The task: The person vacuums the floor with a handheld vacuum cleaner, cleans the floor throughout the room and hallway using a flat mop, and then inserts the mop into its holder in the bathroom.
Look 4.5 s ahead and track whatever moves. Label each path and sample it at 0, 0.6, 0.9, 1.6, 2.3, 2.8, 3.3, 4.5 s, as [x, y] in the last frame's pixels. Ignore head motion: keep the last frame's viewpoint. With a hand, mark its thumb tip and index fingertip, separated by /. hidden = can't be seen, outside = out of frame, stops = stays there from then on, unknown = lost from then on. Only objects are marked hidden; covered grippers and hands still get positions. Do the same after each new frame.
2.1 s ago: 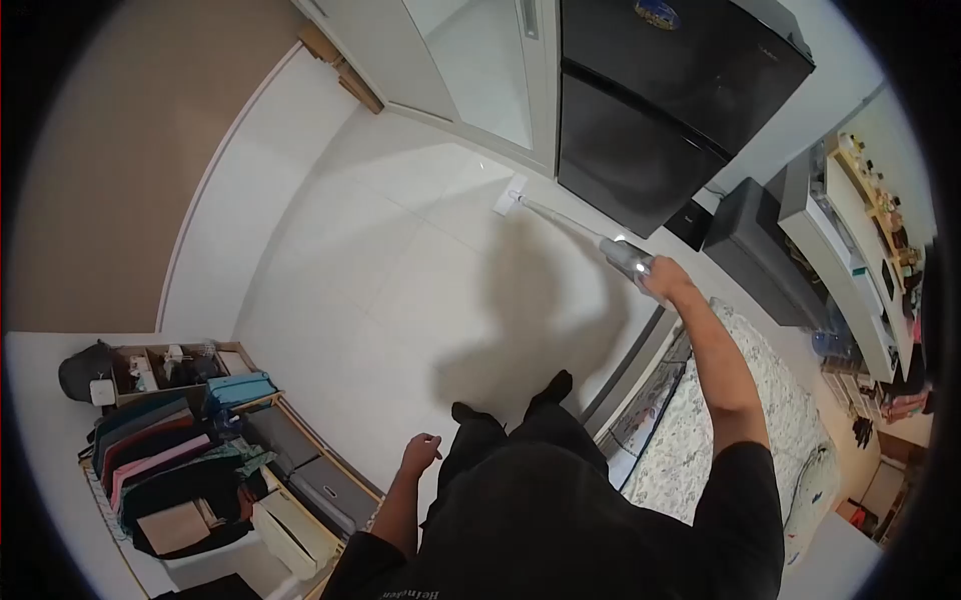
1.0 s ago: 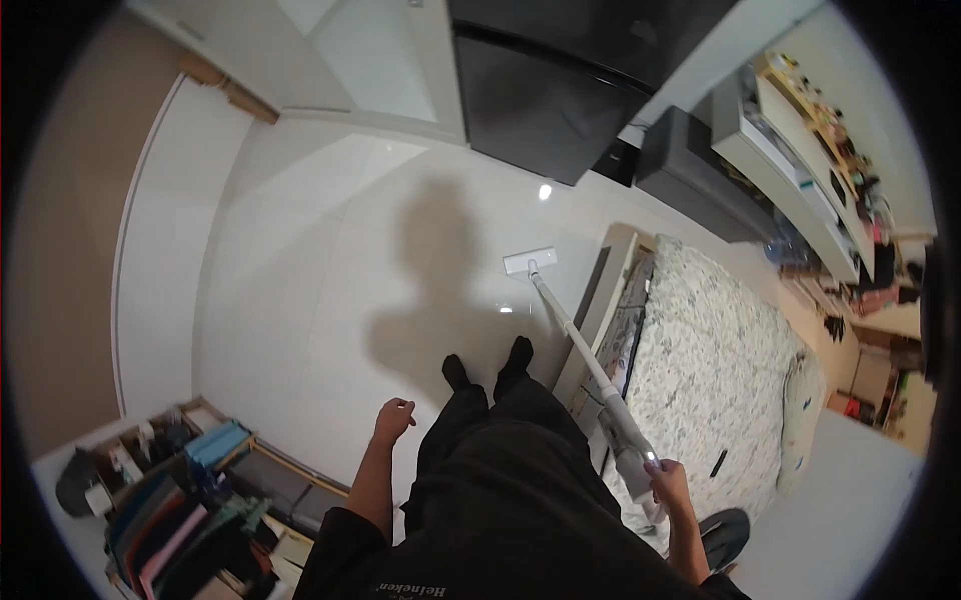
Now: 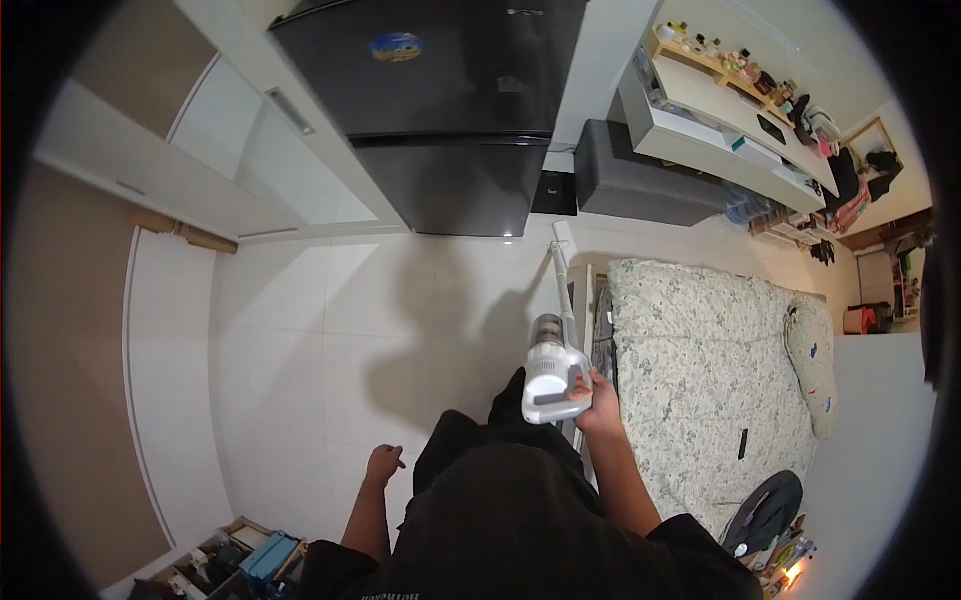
white stick vacuum cleaner: [553, 342] [584, 245] [609, 222] [691, 219] [750, 236] [787, 236] [819, 247] [852, 289]
left hand: [399, 451]/[396, 457] [387, 340]/[380, 354] [413, 244]/[407, 253] [466, 232]/[456, 239] [516, 217]/[506, 224] [643, 183]/[636, 183] [694, 208]/[687, 212] [786, 226]/[780, 225]
right hand: [593, 368]/[583, 374] [620, 268]/[609, 266] [635, 236]/[628, 232] [713, 222]/[706, 216] [766, 248]/[760, 246] [798, 251]/[794, 247] [828, 257]/[825, 256] [859, 302]/[856, 303]

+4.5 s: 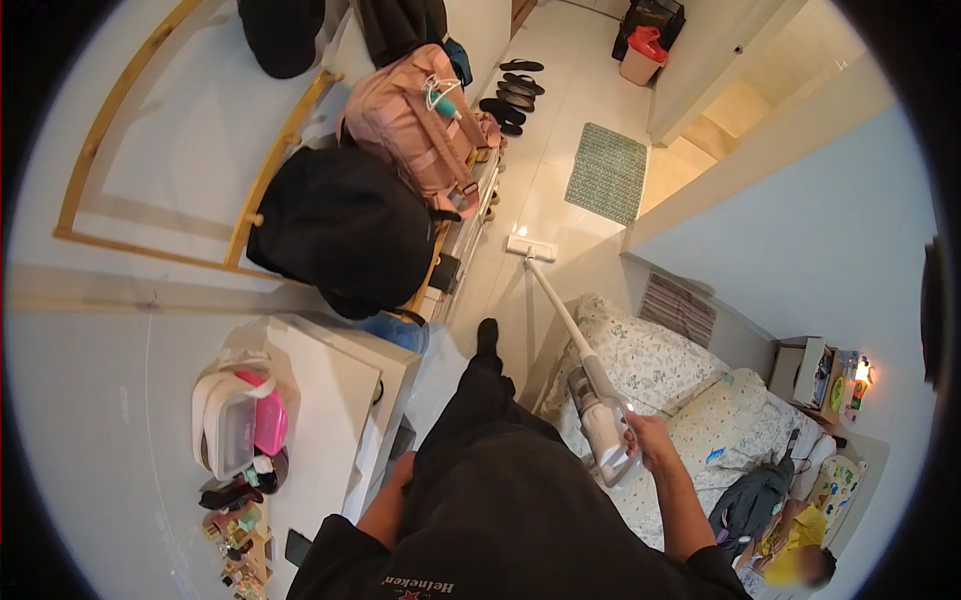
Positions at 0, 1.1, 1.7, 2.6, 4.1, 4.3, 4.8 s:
white stick vacuum cleaner: [596, 397] [609, 121] [635, 86] [665, 52] [578, 126] [568, 160] [548, 192]
left hand: [428, 464]/[425, 464] [468, 304]/[463, 314] [535, 205]/[528, 217] [534, 174]/[528, 190] [661, 235]/[667, 245] [653, 254]/[660, 262] [603, 312]/[612, 311]
right hand: [630, 413]/[624, 424] [626, 121]/[624, 128] [650, 89]/[648, 94] [692, 56]/[697, 59] [595, 97]/[589, 94] [576, 129]/[574, 125] [560, 157]/[559, 150]

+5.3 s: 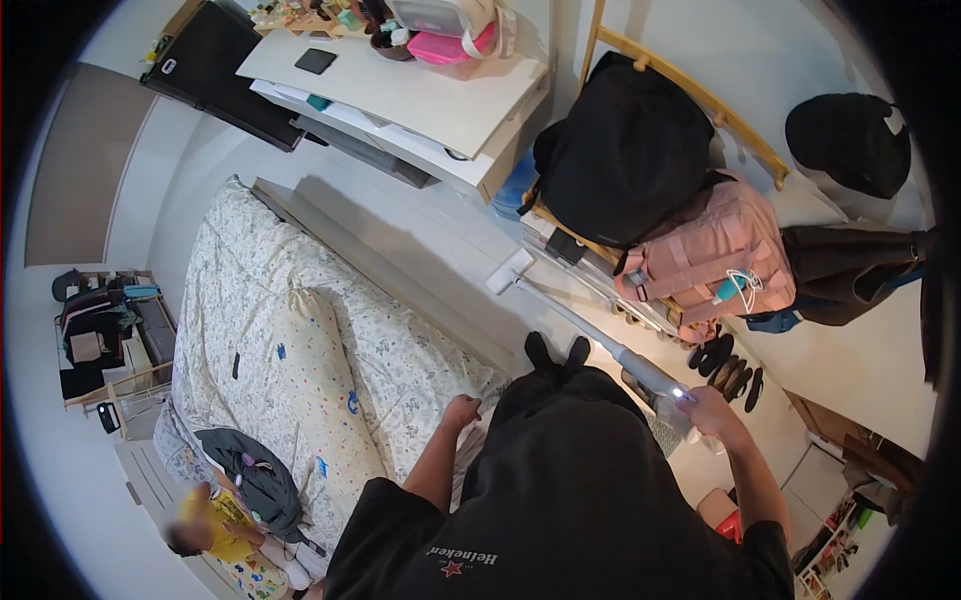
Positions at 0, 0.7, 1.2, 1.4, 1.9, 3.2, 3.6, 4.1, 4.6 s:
white stick vacuum cleaner: [646, 376] [463, 239] [355, 183] [333, 166] [277, 132] [203, 54] [209, 37] [223, 31] [235, 29]
left hand: [477, 400]/[476, 409] [448, 380]/[449, 389] [331, 285]/[337, 296] [314, 287]/[320, 299] [271, 227]/[276, 240] [224, 178]/[226, 186] [216, 161]/[218, 168] stops
right hand: [680, 402]/[689, 411] [472, 245]/[490, 252] [344, 167]/[348, 176] [320, 150]/[324, 157] [261, 125]/[269, 125] [185, 40]/[183, 46] [190, 23]/[189, 31] [204, 22]/[204, 29] [217, 21]/[217, 28]

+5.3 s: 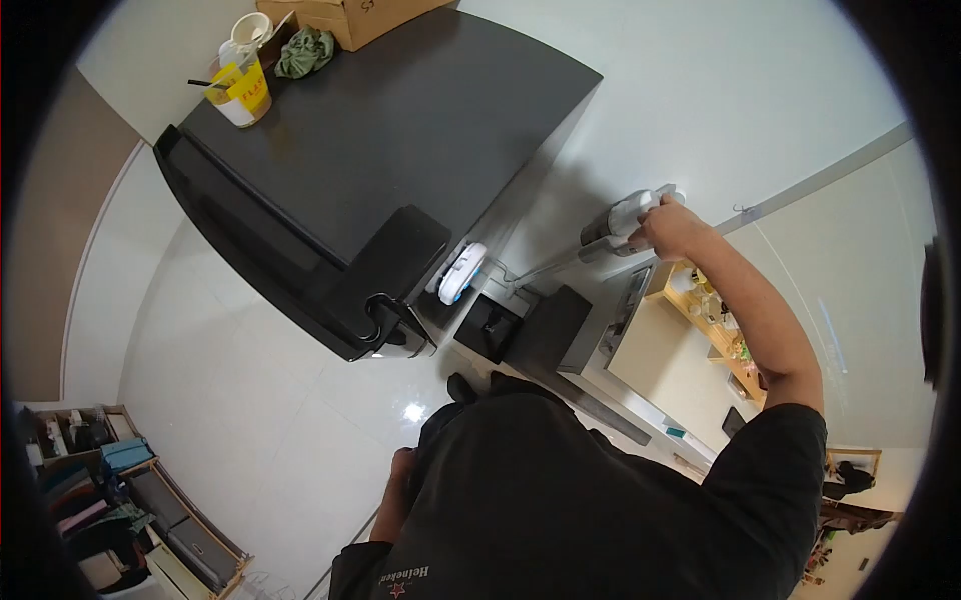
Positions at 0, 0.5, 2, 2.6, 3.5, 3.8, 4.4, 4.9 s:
white stick vacuum cleaner: [610, 231] [632, 249] [664, 252] [664, 252] [664, 252] [664, 252] hidden hidden
left hand: [421, 448]/[416, 457] [422, 439]/[424, 439] [422, 437]/[413, 438] [512, 433]/[503, 428] [749, 523]/[745, 515] [769, 540]/[765, 535] [743, 508]/[740, 505] [775, 538]/[772, 535]
right hand: [665, 243]/[635, 243] [688, 273]/[675, 269] [716, 356]/[716, 337] [749, 509]/[752, 502] [720, 554]/[718, 552] [632, 594]/[625, 595] [739, 582]/[736, 581] [735, 594]/[731, 593]

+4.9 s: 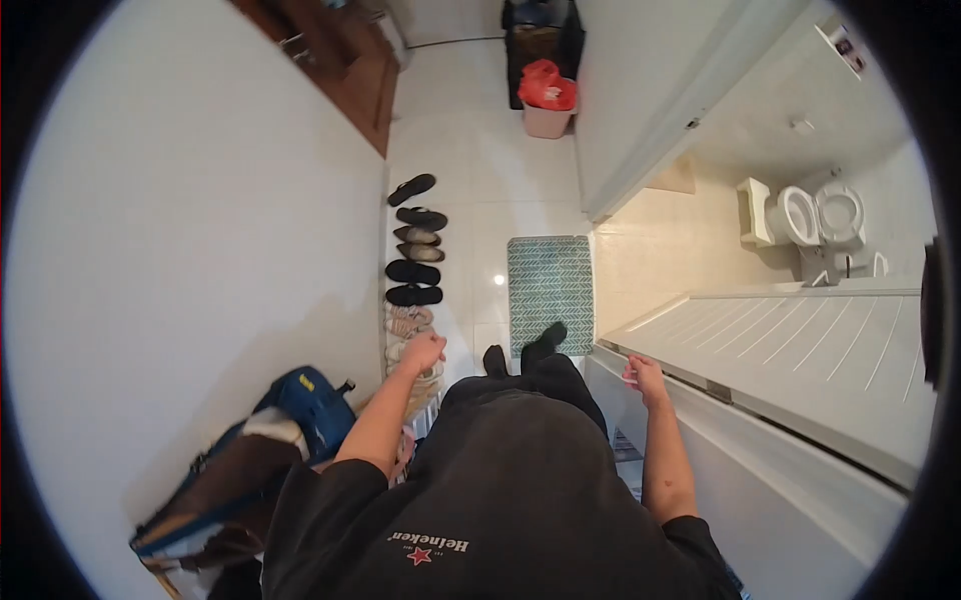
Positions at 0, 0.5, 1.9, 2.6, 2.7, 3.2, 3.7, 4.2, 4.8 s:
flat mop with metal pole and white grip: hidden hidden [874, 318] [888, 354] [889, 357] [887, 364] [899, 358] [866, 350] [876, 345]
left hand: [444, 340]/[440, 345] [470, 286]/[466, 279] [763, 179]/[754, 176] [887, 356]/[886, 356] [889, 365]/[887, 368] [891, 367]/[887, 362] [903, 357]/[901, 358] [861, 344]/[862, 345] [869, 346]/[868, 348]
right hand: [631, 358]/[627, 356] [683, 242]/[680, 243] [890, 337]/[891, 350] unknown

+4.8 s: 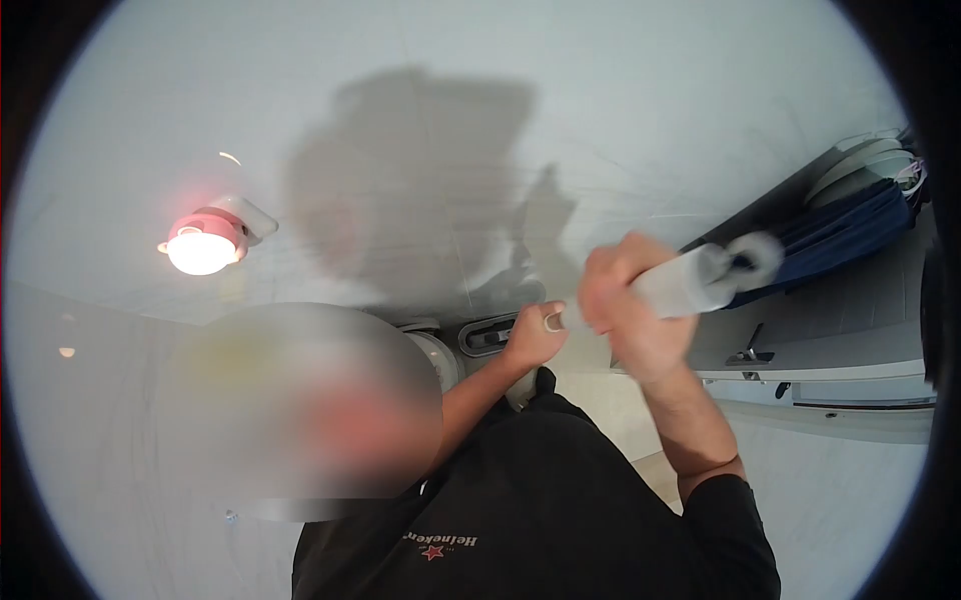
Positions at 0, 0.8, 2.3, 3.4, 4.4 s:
flat mop with metal pole and white grip: [559, 321] [623, 291] [611, 309] [815, 493] [843, 312]
left hand: [566, 317]/[563, 314] [644, 287]/[640, 283] [621, 304]/[610, 310] [759, 497]/[754, 485] [862, 336]/[856, 344]

